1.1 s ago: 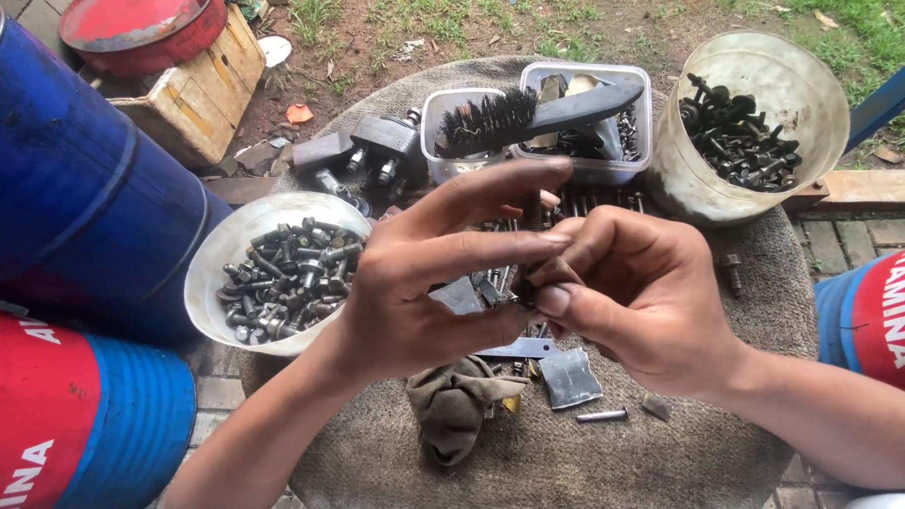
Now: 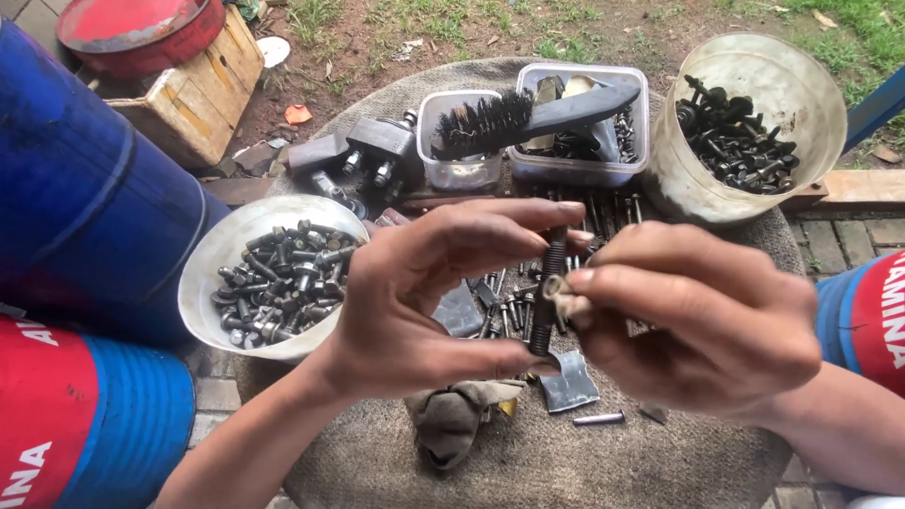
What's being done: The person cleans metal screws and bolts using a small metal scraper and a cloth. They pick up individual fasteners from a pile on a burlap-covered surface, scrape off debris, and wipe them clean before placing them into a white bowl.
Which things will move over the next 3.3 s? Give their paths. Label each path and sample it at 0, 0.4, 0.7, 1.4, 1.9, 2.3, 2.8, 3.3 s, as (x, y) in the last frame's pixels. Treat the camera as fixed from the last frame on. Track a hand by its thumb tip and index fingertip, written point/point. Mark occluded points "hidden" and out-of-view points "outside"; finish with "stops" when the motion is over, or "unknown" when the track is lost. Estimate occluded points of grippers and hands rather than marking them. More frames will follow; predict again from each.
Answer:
dark threaded metal stud: (547, 293) (546, 297) (545, 306) (545, 320) (548, 320) (547, 319) (542, 311) (553, 316)
small folded piece of abrasive cloth: (564, 296) (558, 319) (555, 350) (551, 379) (576, 333) (584, 309) (568, 302) (587, 314)
left hand: (536, 370)/(533, 240) (535, 371)/(535, 243) (533, 386)/(539, 258) (522, 402)/(535, 274) (523, 403)/(537, 273) (527, 402)/(536, 272) (519, 387)/(523, 267) (532, 383)/(540, 297)
right hand: (567, 302)/(570, 286) (552, 345)/(559, 310) (555, 337)/(565, 310) (569, 399)/(574, 345) (575, 360)/(586, 324) (596, 335)/(600, 300) (554, 359)/(526, 316) (549, 343)/(588, 376)

